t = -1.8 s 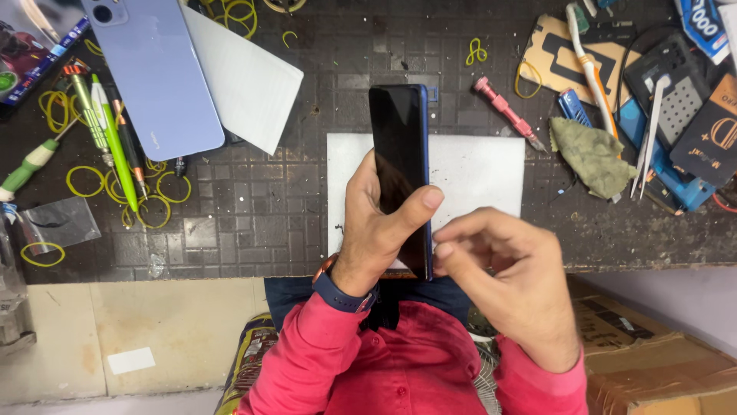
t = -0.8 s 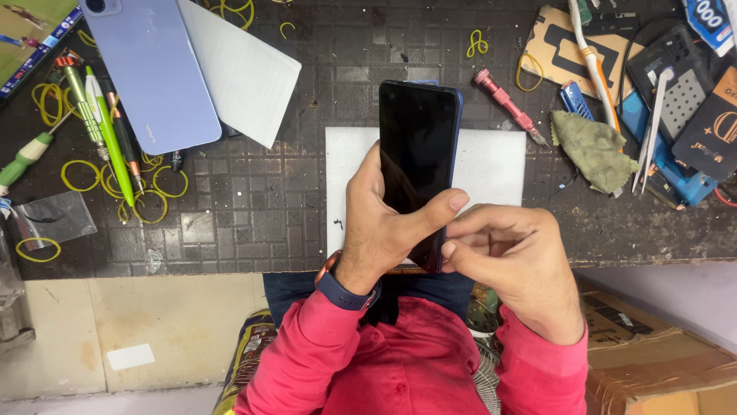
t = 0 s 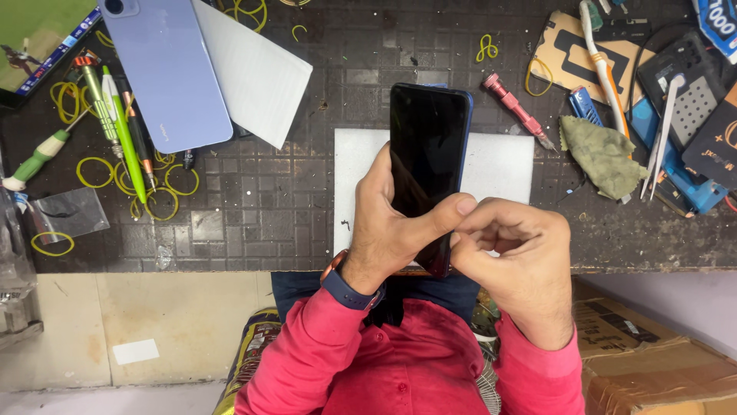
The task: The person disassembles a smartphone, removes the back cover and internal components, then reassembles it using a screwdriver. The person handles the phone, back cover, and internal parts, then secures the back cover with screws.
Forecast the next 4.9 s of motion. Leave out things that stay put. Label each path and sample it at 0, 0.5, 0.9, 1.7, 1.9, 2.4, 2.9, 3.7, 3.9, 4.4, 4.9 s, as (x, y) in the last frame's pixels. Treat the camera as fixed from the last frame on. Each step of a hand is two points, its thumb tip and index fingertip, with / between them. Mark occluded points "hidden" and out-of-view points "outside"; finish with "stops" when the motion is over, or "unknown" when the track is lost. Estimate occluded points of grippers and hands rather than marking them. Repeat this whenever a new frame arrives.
blue smartphone with cracked black screen: (427, 178) (426, 178) (432, 179) (449, 180) (450, 186) (456, 186) (463, 180) (484, 196) (483, 200) (480, 195) (502, 199)
left hand: (469, 201)/(440, 153) (464, 198)/(437, 156) (465, 198)/(439, 151) (481, 224)/(453, 164) (478, 230)/(459, 164) (483, 231)/(463, 165) (488, 229)/(459, 173) (497, 246)/(468, 189) (499, 249)/(472, 187) (495, 251)/(468, 190) (440, 212)/(436, 178)
right hand: (459, 238)/(457, 234) (461, 230)/(460, 233) (466, 213)/(476, 213) (508, 151)/(513, 111) (518, 150)/(522, 131) (531, 138)/(524, 142) (533, 132)/(529, 135) (571, 170)/(528, 148) (549, 169)/(525, 160) (498, 138)/(487, 149) (523, 180)/(522, 155)

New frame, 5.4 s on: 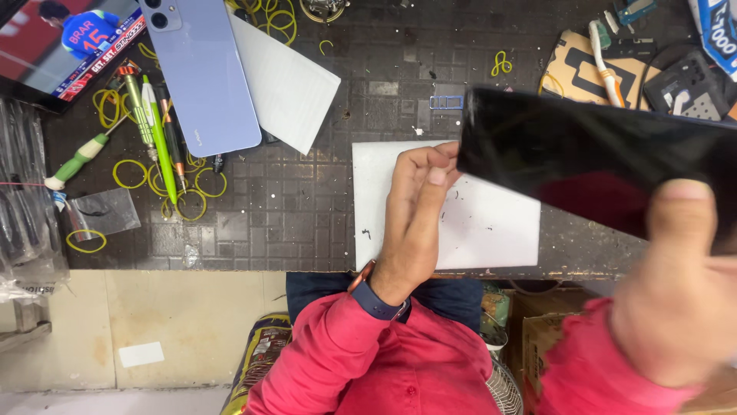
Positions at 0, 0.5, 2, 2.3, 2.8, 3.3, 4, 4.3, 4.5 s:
blue smartphone with cracked black screen: (599, 165) (544, 159) (441, 152) (440, 157) (438, 158) (439, 159) (445, 166) (448, 169) (454, 172)
left hand: (440, 171)/(449, 158) (436, 165)/(444, 133) (459, 116)/(447, 121) (459, 123)/(447, 115) (463, 130)/(449, 113) (465, 139)/(445, 99) (489, 167)/(449, 107) (499, 174)/(454, 108) (508, 185)/(461, 112)
right hand: (668, 202)/(674, 178) (577, 206)/(611, 208) (464, 238)/(484, 201) (463, 242)/(484, 206) (465, 246)/(478, 224) (471, 250)/(481, 233) (481, 270)/(484, 246) (489, 272)/(483, 241) (491, 268)/(488, 249)

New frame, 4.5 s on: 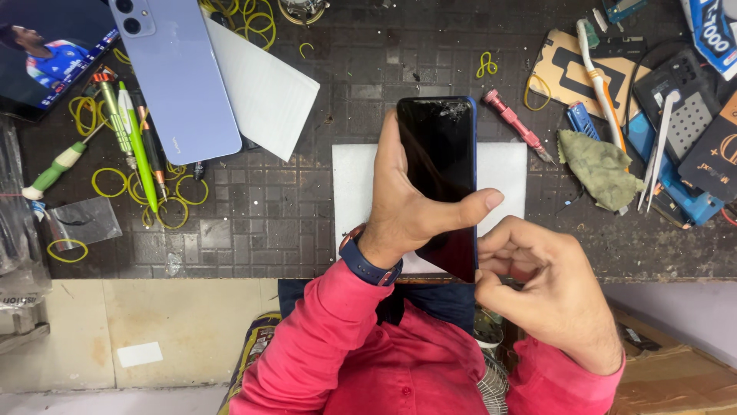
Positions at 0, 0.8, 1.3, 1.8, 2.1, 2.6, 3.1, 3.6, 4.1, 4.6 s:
blue smartphone with cracked black screen: (441, 184) (442, 184) (441, 185) (445, 186) (445, 190) (445, 191) (416, 183) (373, 193) (388, 194) (430, 188)
left hand: (493, 199)/(446, 123) (495, 198)/(447, 124) (493, 203)/(448, 129) (458, 156)/(445, 128) (459, 163)/(445, 134) (465, 169)/(448, 133) (410, 139)/(405, 112) (329, 154)/(368, 141) (353, 162)/(380, 141) (458, 168)/(435, 119)
right hand: (481, 280)/(477, 261) (486, 270)/(484, 261) (484, 258)/(479, 224) (487, 232)/(482, 214) (488, 220)/(490, 191) (488, 207)/(488, 170) (531, 165)/(524, 148) (485, 174)/(488, 153) (464, 163)/(469, 156) (508, 169)/(516, 171)

